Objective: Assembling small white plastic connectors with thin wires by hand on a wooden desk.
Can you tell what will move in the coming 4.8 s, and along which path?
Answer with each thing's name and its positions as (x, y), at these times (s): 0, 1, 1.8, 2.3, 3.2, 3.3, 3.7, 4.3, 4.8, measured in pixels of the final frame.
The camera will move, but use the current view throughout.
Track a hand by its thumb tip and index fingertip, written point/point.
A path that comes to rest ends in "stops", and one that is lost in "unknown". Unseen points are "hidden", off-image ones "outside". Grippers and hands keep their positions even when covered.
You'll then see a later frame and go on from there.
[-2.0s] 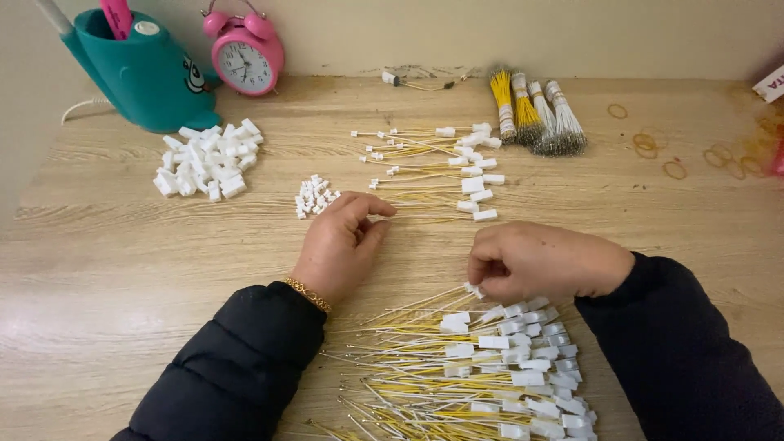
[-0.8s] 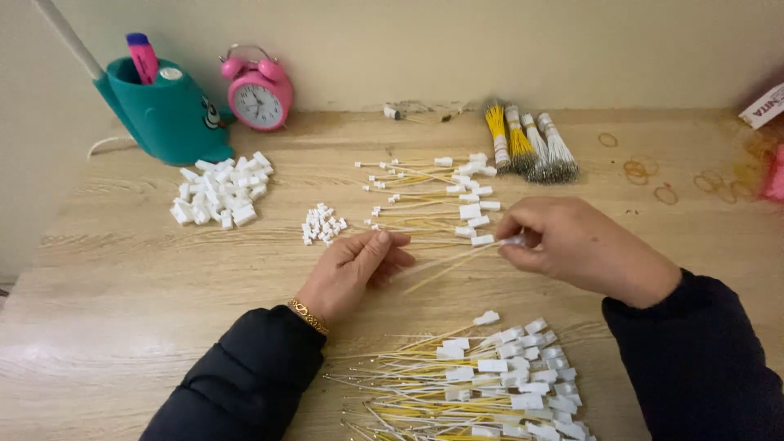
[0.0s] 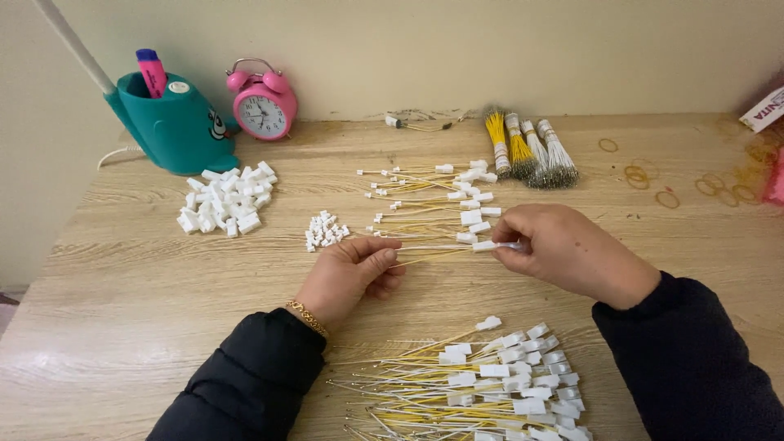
yellow and white wire pair with white plug: (448, 251) (428, 250) (417, 262) (422, 253) (422, 254) (423, 252) (431, 253) (444, 254) (446, 255)
left hand: (394, 252)/(400, 246) (380, 257)/(383, 253) (392, 247)/(393, 237) (344, 231)/(343, 222) (353, 237)/(353, 242) (371, 248)/(369, 243) (389, 251)/(394, 245) (393, 248)/(402, 247) (395, 248)/(404, 246)
right hand: (499, 252)/(506, 250) (467, 248)/(458, 222) (417, 258)/(411, 267) (419, 254)/(415, 261) (419, 254)/(414, 257) (420, 255)/(417, 255) (422, 253)/(417, 255) (424, 252)/(424, 256) (424, 250)/(428, 257)

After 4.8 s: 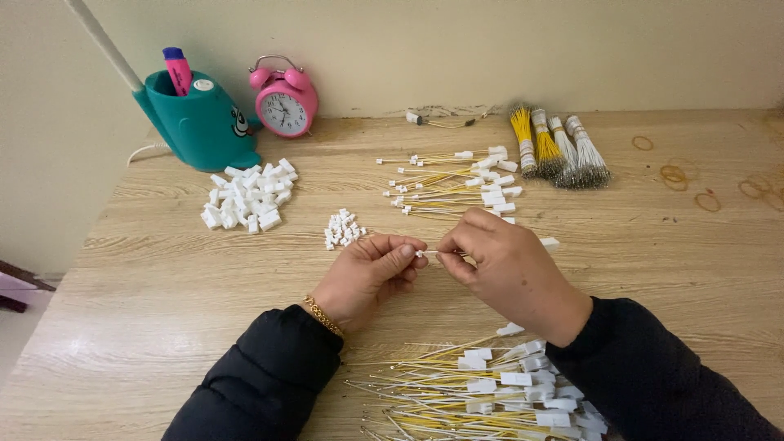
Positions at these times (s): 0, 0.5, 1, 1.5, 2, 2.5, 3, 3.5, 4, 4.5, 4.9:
yellow and white wire pair with white plug: (467, 256) (463, 260) (443, 258) (442, 249) (446, 243) (446, 239) (447, 240) (446, 238) (447, 244) stops
yellow and white wire pair with white plug: (462, 345) (462, 345) (462, 345) (462, 345) (462, 345) (462, 345) (462, 345) (462, 345) (462, 345) (454, 345) (470, 256)
tiny white connector: (419, 254) (421, 258) (418, 255) (412, 247) (416, 251) (417, 252) (418, 253) (423, 257) (406, 242) hidden hidden
left hand: (414, 248)/(423, 246) (418, 251)/(424, 248) (414, 249)/(421, 249) (404, 246)/(412, 241) (411, 246)/(419, 244) (413, 248)/(421, 245) (413, 249)/(421, 246) (417, 253)/(425, 250) (404, 244)/(403, 240) (406, 250)/(409, 225) (400, 236)/(426, 244)
right hand: (444, 251)/(449, 258) (438, 253)/(442, 261) (440, 265)/(435, 267) (427, 305)/(422, 300) (433, 256)/(434, 255) (437, 249)/(443, 257) (437, 251)/(441, 257) (430, 256)/(436, 259) (464, 251)/(463, 245) (507, 334)/(505, 321) (515, 253)/(517, 253)

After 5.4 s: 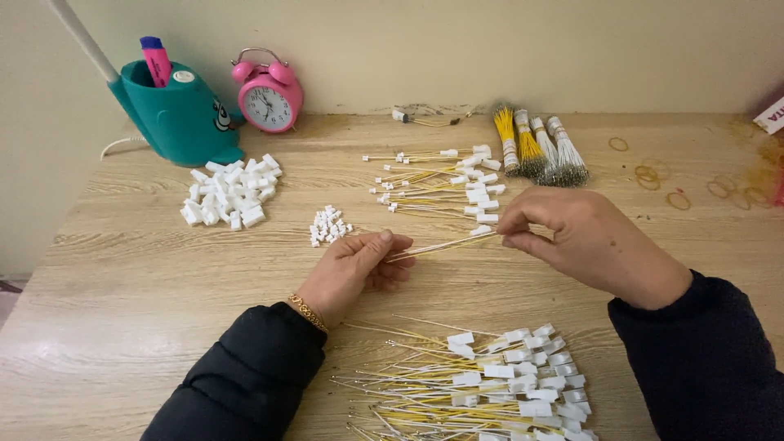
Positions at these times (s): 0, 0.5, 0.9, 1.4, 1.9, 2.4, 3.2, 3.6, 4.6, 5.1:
yellow and white wire pair with white plug: (448, 245) (449, 250) (432, 255) (413, 259) (415, 248) (420, 248) (429, 245) (442, 245) stops
left hand: (389, 233)/(412, 244) (394, 250)/(399, 237) (395, 264)/(395, 238) (404, 267)/(407, 237) (330, 229)/(333, 222) (352, 229)/(348, 225) (395, 247)/(399, 232) (396, 249)/(398, 237) stops
right hand: (503, 242)/(510, 241) (496, 260)/(490, 244) (449, 226)/(436, 226) (414, 260)/(414, 263) (419, 246)/(417, 258) (419, 247)/(416, 258) (420, 248)/(418, 249) stops

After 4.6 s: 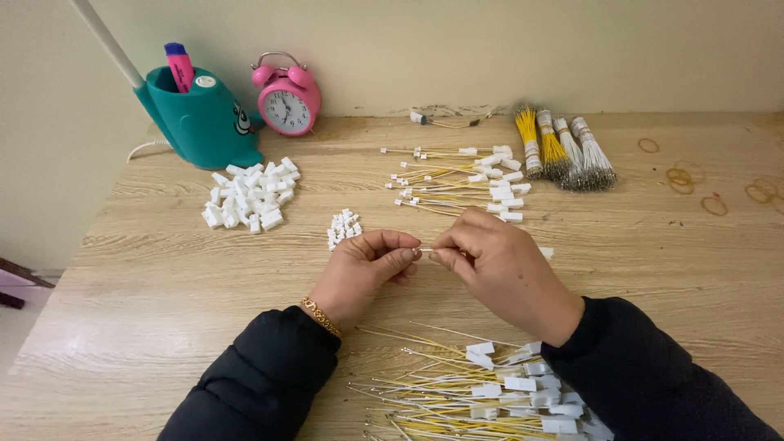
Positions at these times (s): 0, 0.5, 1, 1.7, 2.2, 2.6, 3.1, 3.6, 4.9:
yellow and white wire pair with white plug: (463, 254) (461, 256) (455, 251) (464, 252) (462, 256) (462, 256) (457, 256) (456, 258) (448, 244)
tiny white connector: (416, 251) (420, 253) (419, 249) (405, 237) (416, 250) (418, 251) (420, 255) (423, 255) (415, 246)
left hand: (413, 253)/(415, 246) (414, 254)/(417, 248) (417, 246)/(420, 238) (404, 238)/(406, 230) (414, 247)/(417, 239) (414, 250)/(418, 241) (419, 256)/(412, 231) (423, 258)/(416, 233) (411, 249)/(414, 240)

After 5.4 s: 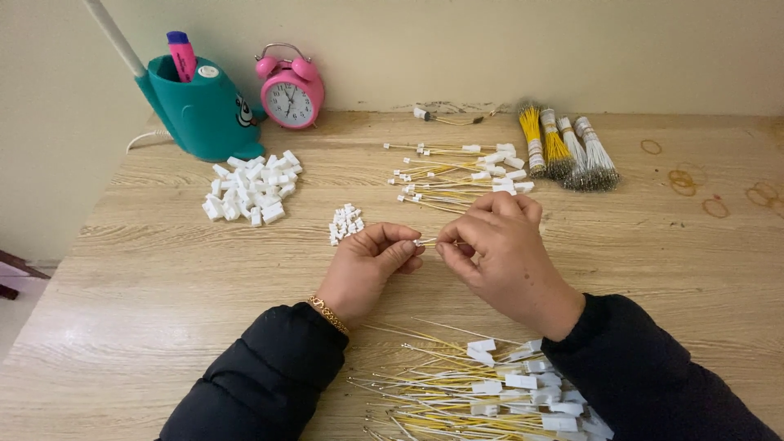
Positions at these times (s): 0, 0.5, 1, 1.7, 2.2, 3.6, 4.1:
yellow and white wire pair with white plug: (429, 337) (429, 337) (429, 337) (435, 348) (428, 346) (469, 240) (462, 243)
tiny white connector: (416, 243) (417, 244) (421, 246) (400, 230) hidden hidden hidden
left hand: (413, 244)/(418, 238) (413, 246)/(418, 237) (419, 246)/(422, 239) (397, 242)/(403, 213) (400, 244)/(411, 225) (406, 244)/(418, 239) (405, 241)/(406, 224)
right hand: (442, 244)/(444, 247) (443, 244)/(445, 250) (439, 247)/(439, 248) (477, 369)/(480, 343) (467, 364)/(464, 337) (521, 237)/(516, 226) (516, 252)/(514, 243)

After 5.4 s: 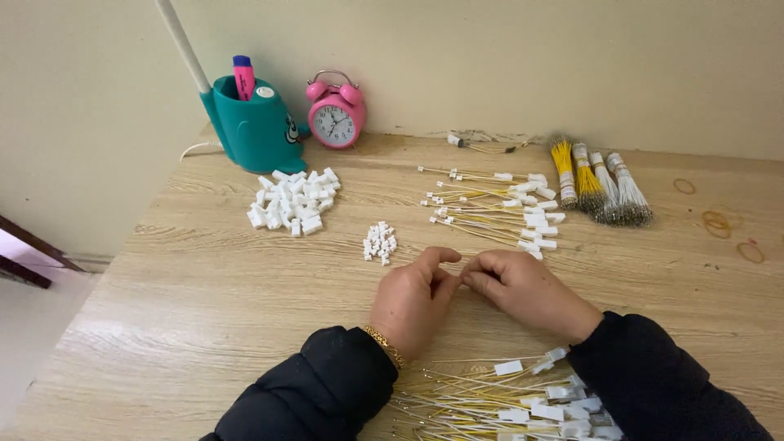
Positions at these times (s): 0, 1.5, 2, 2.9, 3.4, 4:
yellow and white wire pair with white plug: (467, 281) (485, 287) (492, 281) (504, 280) stops
tiny white connector: hidden hidden (441, 259) (454, 273) stops
left hand: (453, 283)/(456, 261) (402, 261)/(399, 256) (443, 265)/(443, 253) (449, 275)/(452, 257) stops
right hand: (466, 274)/(461, 281) (482, 284)/(474, 286) (485, 280)/(476, 277) stops

